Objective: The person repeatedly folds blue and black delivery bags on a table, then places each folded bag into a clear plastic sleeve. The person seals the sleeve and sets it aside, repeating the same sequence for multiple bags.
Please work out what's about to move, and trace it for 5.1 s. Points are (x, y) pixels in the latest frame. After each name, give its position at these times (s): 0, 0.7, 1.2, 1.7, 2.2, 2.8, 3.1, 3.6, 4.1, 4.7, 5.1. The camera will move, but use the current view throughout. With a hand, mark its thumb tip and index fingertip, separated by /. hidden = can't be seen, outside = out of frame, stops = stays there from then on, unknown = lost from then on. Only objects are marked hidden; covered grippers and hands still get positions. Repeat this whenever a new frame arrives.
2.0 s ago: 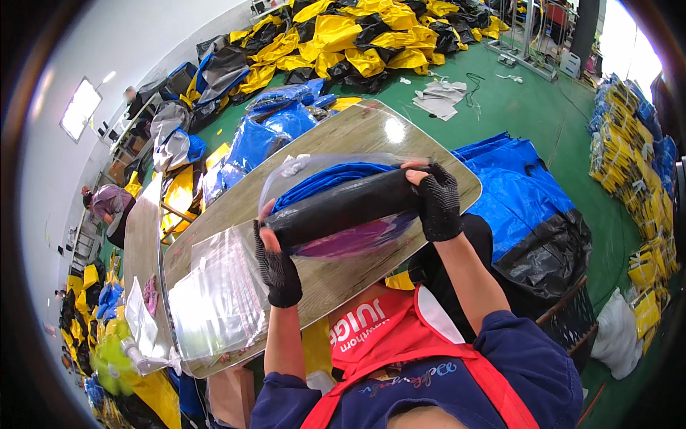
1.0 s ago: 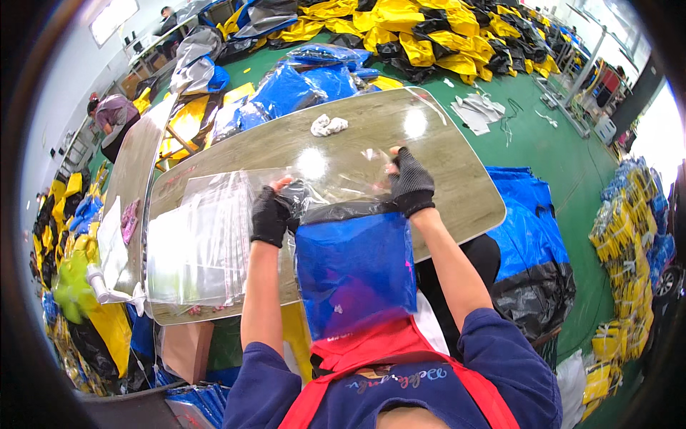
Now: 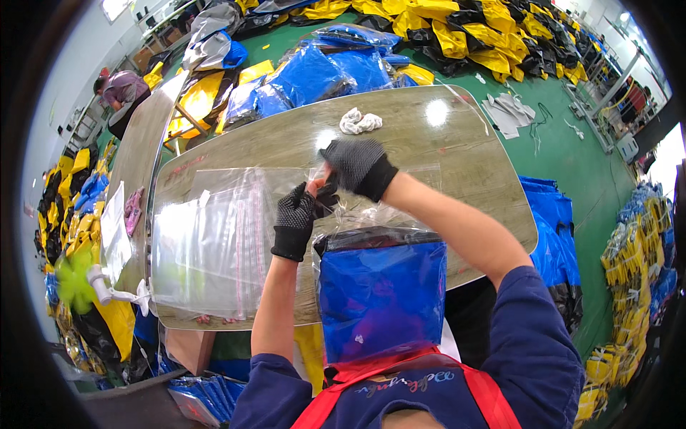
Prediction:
folded blue and black bag in clear sleeve: (383, 292) (357, 284) (351, 305) (274, 284) (333, 48) stops
blue and black delivery bag: (553, 247) (553, 247) (553, 247) (553, 247) (548, 265) (540, 268) (572, 266) (509, 278) (393, 214) (392, 237) (387, 277)
thin adhesive backing strip: (364, 172) (434, 142) (434, 142) (434, 142) (434, 142) hidden hidden hidden hidden hidden hidden
left hand: (309, 183)/(323, 184) (281, 185)/(297, 180) (309, 237)/(324, 223) (273, 240)/(284, 236) (449, 182)/(447, 158) (383, 335)/(388, 326) (377, 255)/(390, 261) (408, 135)/(401, 146) (189, 182)/(181, 176) (415, 245)/(422, 209) (298, 217)/(293, 189)
right hand: (336, 157)/(340, 153) (447, 170)/(429, 168) (426, 243)/(415, 226) (510, 271)/(510, 269) (507, 258)/(501, 266) (475, 242)/(474, 242) (545, 234)/(541, 231) (307, 374)/(289, 360) (501, 223)/(509, 205) (496, 179)/(497, 151) (503, 309)/(486, 304)

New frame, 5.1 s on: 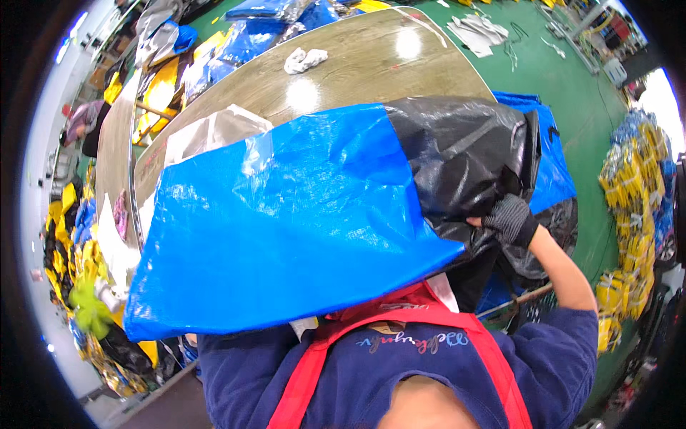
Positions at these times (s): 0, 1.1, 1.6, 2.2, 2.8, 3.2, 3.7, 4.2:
blue and black delivery bag: (338, 204) (386, 221) (343, 185) (322, 201) (326, 200) (366, 184) (384, 182) (308, 216)
left hand: (258, 171)/(247, 146) (396, 221)/(406, 180) (320, 250)/(324, 211) (200, 266)/(206, 267) (265, 197)/(234, 165) (261, 199)/(248, 179) (420, 169)/(401, 130) (307, 191)/(305, 166)
right hand: (489, 226)/(468, 221) (443, 267)/(440, 254) (396, 139)/(399, 130) (406, 140)/(419, 129) (400, 140)/(400, 124) (451, 144)/(470, 130) (513, 144)/(510, 140) (369, 215)/(347, 193)

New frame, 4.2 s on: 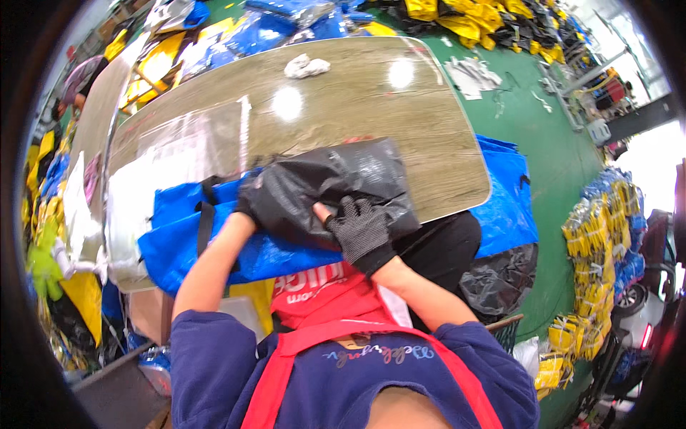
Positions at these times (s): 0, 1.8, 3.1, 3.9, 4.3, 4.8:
blue and black delivery bag: (289, 214) (359, 215) (382, 150) (374, 203) (374, 198) (369, 200)
clear plastic sleeve: hidden (189, 191) (189, 191) (200, 183) (220, 178) (241, 175)
left hand: (285, 194)/(288, 169) (384, 174)/(367, 147) (267, 168)/(318, 157) (281, 115)/(269, 99) (254, 183)/(256, 167) (279, 216)/(267, 187)
right hand: (341, 228)/(325, 203) (427, 261)/(421, 250) (414, 200)/(416, 184) (418, 229)/(416, 211) (422, 220)/(417, 203) (423, 201)/(415, 178)

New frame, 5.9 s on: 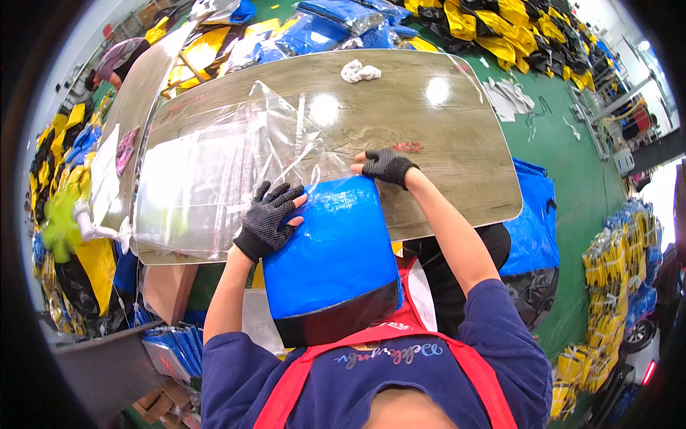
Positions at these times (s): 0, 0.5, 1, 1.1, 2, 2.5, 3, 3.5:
blue and black delivery bag: (330, 257) (347, 253) (339, 251) (338, 248) (333, 252) (336, 250) (332, 251) (354, 244)
clear plastic sleeve: (289, 139) (335, 141) (342, 134) (343, 133) (333, 141) (335, 142) (337, 139) (369, 138)
left hand: (303, 221)/(305, 198) (289, 212)/(255, 189) (298, 197)/(288, 176) (297, 193)/(296, 187) (283, 240)/(282, 226) (290, 240)/(289, 230) (277, 191)/(274, 183) (305, 248)/(298, 222)
right hand: (352, 168)/(359, 161) (409, 173)/(405, 179) (409, 175)/(406, 180) (409, 175)/(405, 179) (396, 192)/(394, 196) (400, 206)/(396, 207) (377, 186)/(382, 187) (421, 223)/(402, 214)

